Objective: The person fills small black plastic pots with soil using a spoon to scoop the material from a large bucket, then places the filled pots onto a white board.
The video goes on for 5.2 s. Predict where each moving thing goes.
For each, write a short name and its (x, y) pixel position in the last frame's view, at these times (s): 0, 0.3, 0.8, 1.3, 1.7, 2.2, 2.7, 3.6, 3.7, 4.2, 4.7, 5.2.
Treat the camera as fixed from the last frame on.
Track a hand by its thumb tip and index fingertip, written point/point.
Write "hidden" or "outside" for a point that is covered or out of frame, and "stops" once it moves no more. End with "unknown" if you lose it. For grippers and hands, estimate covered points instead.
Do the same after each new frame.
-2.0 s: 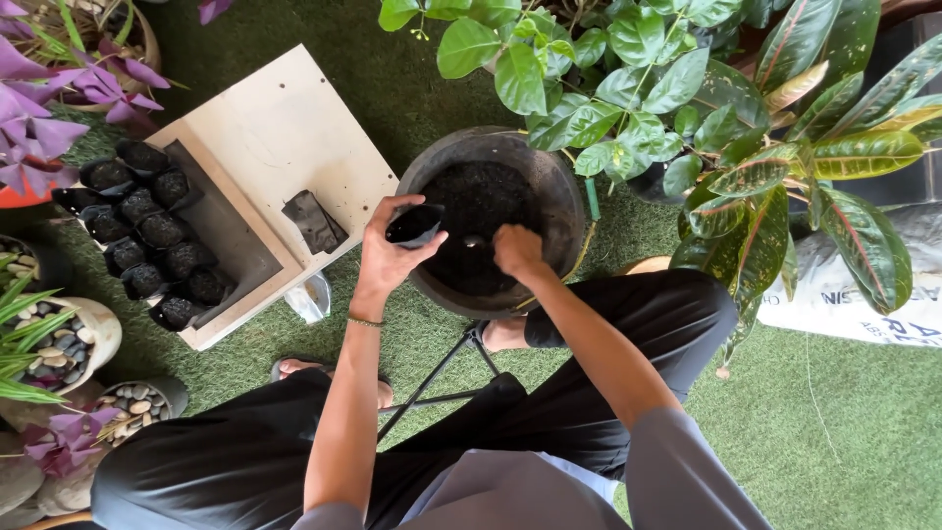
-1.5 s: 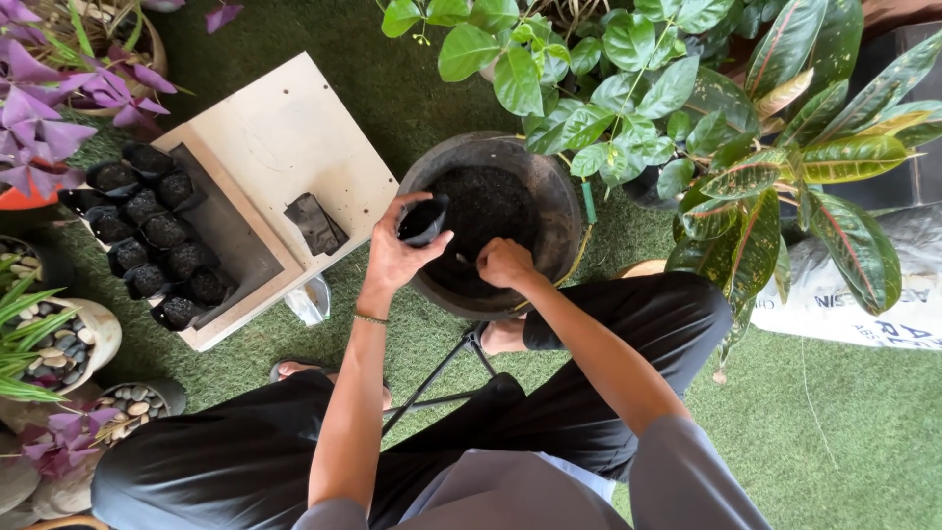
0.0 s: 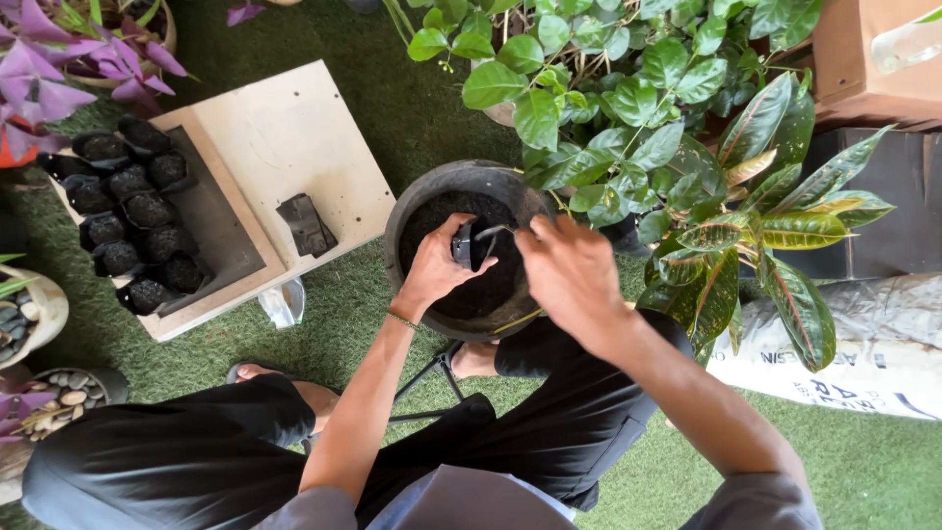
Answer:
small black plastic pot: (471, 246) (474, 244) (466, 251) (465, 249) (466, 254) (425, 230) (410, 236) (405, 241) (409, 238) (452, 241) (468, 236) (458, 241)
metal spoon: (503, 228) (508, 238) (496, 250) (491, 252) (502, 236) (528, 238) (463, 292) (461, 271) (469, 264) (537, 244) (494, 228) (484, 249)
left hand: (493, 264)/(477, 224) (494, 261)/(485, 222) (488, 264)/(481, 224) (490, 262)/(476, 224) (489, 264)/(475, 226) (451, 250)/(427, 208) (436, 254)/(413, 211) (436, 257)/(419, 219) (437, 256)/(417, 221) (465, 264)/(447, 226) (482, 258)/(464, 218) (475, 260)/(466, 211)
right hand: (537, 254)/(530, 250) (534, 249)/(532, 253) (520, 258)/(518, 262) (511, 261)/(508, 265) (533, 252)/(522, 252) (551, 247)/(542, 249) (462, 308)/(465, 306) (470, 275)/(466, 273) (479, 269)/(474, 268) (559, 259)/(551, 251) (521, 252)/(508, 244) (510, 264)/(499, 259)

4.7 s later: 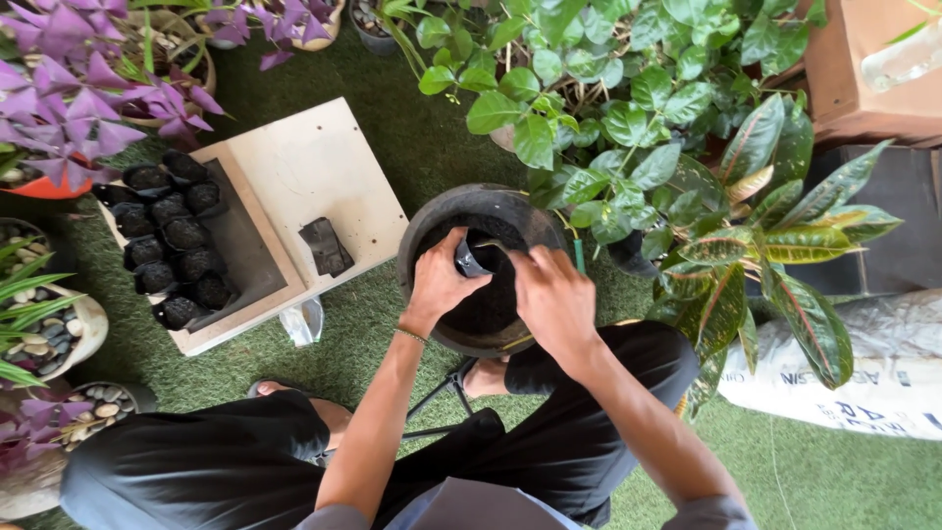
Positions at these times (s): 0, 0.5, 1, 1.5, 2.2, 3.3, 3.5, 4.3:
small black plastic pot: (475, 255) (466, 258) (459, 263) (465, 266) (458, 275) (460, 283) (458, 280) (429, 269)
metal spoon: (499, 244) (489, 265) (485, 274) (492, 275) (482, 285) (488, 281) (488, 287) (499, 256)
left hand: (490, 275)/(472, 237) (481, 276)/(473, 230) (477, 279)/(471, 236) (482, 286)/(475, 244) (473, 289)/(470, 248) (480, 298)/(474, 258) (475, 296)/(473, 251) (446, 285)/(435, 243)
right hand: (524, 267)/(512, 260) (514, 279)/(504, 274) (507, 285)/(500, 283) (516, 287)/(508, 285) (505, 297)/(498, 294) (515, 296)/(506, 294) (514, 301)/(504, 295) (507, 271)/(508, 262)

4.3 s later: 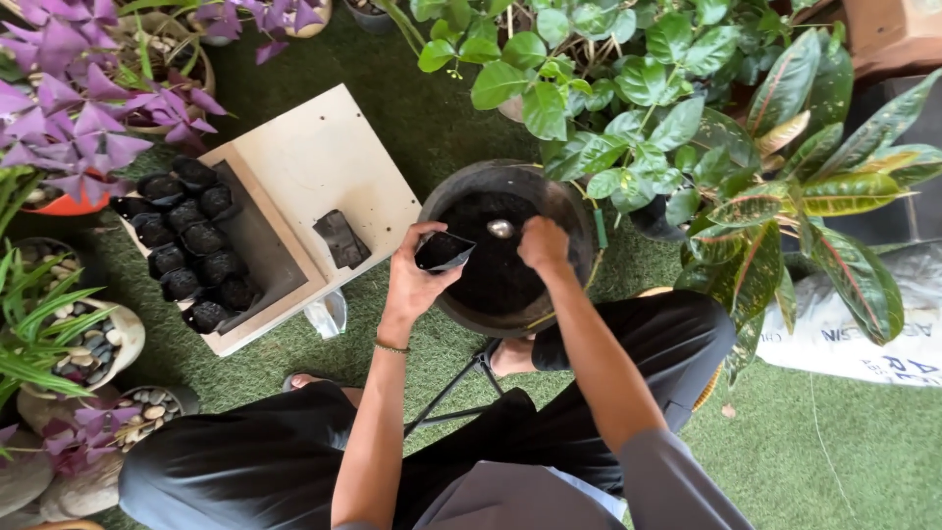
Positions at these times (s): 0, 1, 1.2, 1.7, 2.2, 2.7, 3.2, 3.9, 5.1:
small black plastic pot: (443, 252) (472, 249) (468, 253) (473, 255) (484, 254) (477, 255) (488, 261) (490, 251) (483, 265)
metal spoon: (515, 231) (548, 236) (552, 239) (541, 242) (504, 245) (521, 252) (508, 243) (512, 269) (509, 268)
left hand: (463, 267)/(447, 225) (490, 272)/(472, 232) (488, 275)/(472, 235) (491, 275)/(475, 239) (502, 267)/(482, 235) (493, 275)/(479, 236) (501, 284)/(493, 246) (495, 275)/(484, 231) (503, 286)/(497, 243)
right hand: (525, 245)/(525, 237) (565, 242)/(555, 238) (571, 248)/(563, 245) (564, 251)/(557, 247) (533, 262)/(525, 258) (548, 258)/(541, 260) (537, 250)/(529, 252) (533, 280)/(530, 279) (533, 278)/(523, 280)

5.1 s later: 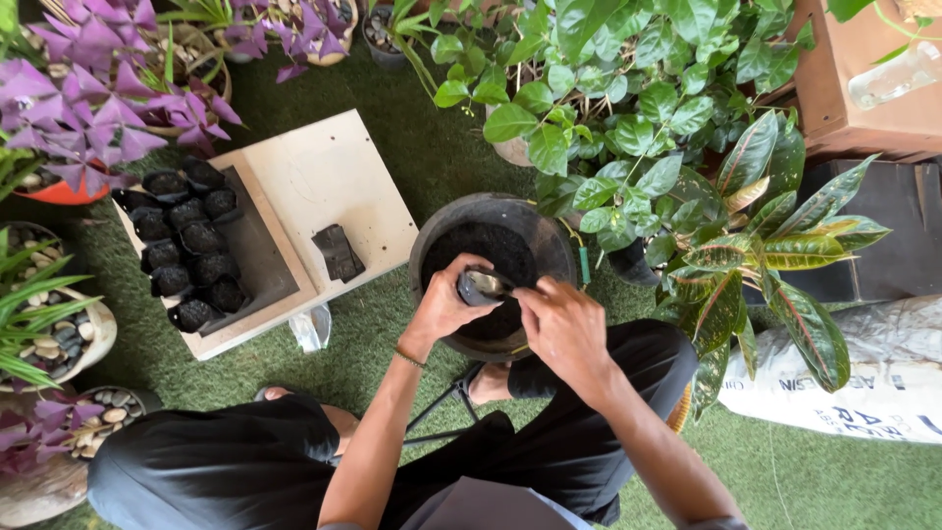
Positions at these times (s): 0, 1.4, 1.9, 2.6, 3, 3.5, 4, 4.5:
small black plastic pot: (480, 286) (454, 263) (436, 260) (475, 265) (493, 270) stops
metal spoon: (505, 290) (499, 300) (483, 308) (550, 272) (523, 272) (517, 258) (519, 278) (517, 277)
left hand: (497, 307)/(495, 266) (478, 289)/(458, 243) (457, 278)/(440, 234) (490, 280)/(478, 241) (500, 289)/(499, 248) (517, 294)/(508, 249) (516, 290)/(510, 248) (509, 294)/(505, 254)
right hand: (527, 300)/(518, 302) (512, 304)/(514, 296) (490, 308)/(487, 307) (571, 276)/(567, 278) (542, 271)/(540, 277) (547, 270)/(535, 270) (545, 285)/(541, 288) (540, 284)/(536, 289)

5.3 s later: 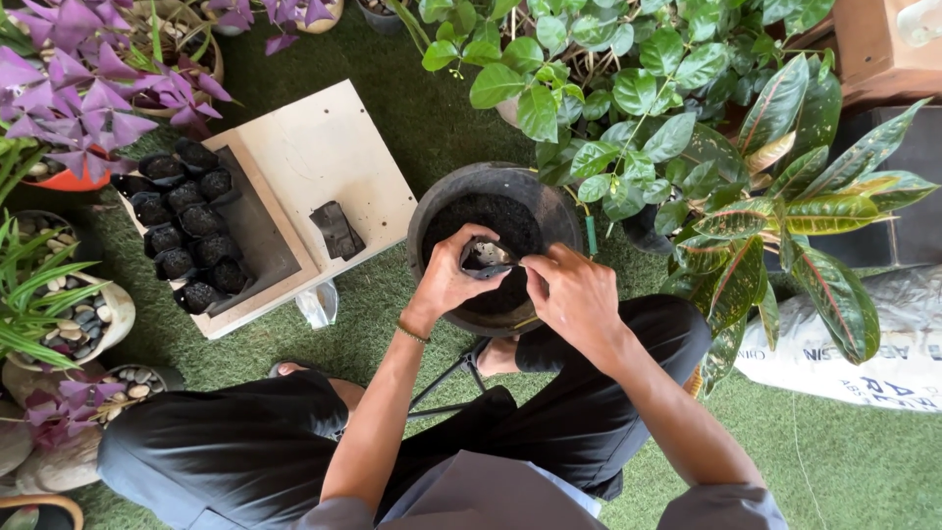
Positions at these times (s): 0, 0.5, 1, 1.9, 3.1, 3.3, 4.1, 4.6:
small black plastic pot: (486, 258) (492, 258) (486, 257) (485, 266) (497, 254) (484, 241) (432, 229) (476, 237)
metal spoon: (508, 261) (524, 263) (510, 264) (511, 265) (533, 241) (559, 235) (482, 268) (545, 239)
left hand: (504, 279)/(500, 238) (512, 275)/(507, 228) (503, 279)/(506, 232) (504, 284)/(504, 242) (516, 269)/(499, 220) (502, 266)/(484, 210) (460, 244)/(441, 204) (493, 254)/(482, 212)
right hand: (535, 267)/(528, 270) (548, 272)/(544, 275) (533, 275)/(528, 276) (532, 272)/(530, 275) (564, 260)/(556, 259) (581, 255)/(578, 251) (490, 269)/(488, 266) (566, 251)/(560, 246)

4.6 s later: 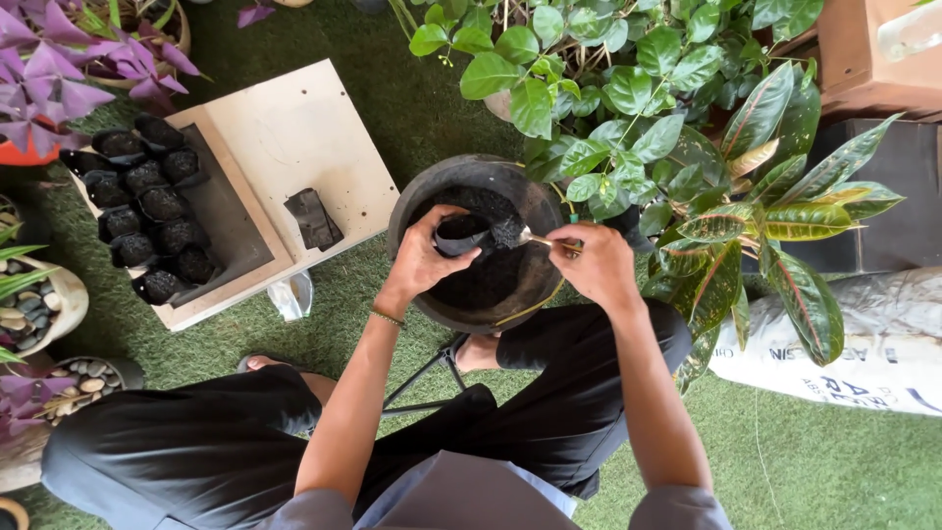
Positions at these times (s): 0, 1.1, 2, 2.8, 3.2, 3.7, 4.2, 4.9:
small black plastic pot: (461, 234) (473, 238) (482, 251) (479, 258) (471, 263) (480, 266) (478, 260) (480, 257)
metal spoon: (530, 237) (509, 223) (505, 248) (499, 262) (498, 263) (514, 259) (538, 257) (503, 265)
left hand: (478, 252)/(468, 209) (488, 258)/(485, 213) (496, 269)/(496, 230) (487, 276)/(491, 236) (487, 279)/(483, 244) (495, 291)/(488, 241) (485, 283)/(486, 237) (492, 275)/(493, 230)
right hand: (551, 250)/(545, 245) (541, 245)/(529, 244) (535, 250)/(523, 253) (525, 265)/(516, 270) (526, 268)/(517, 271) (553, 270)/(540, 270) (575, 272)/(562, 266) (529, 281)/(517, 278)

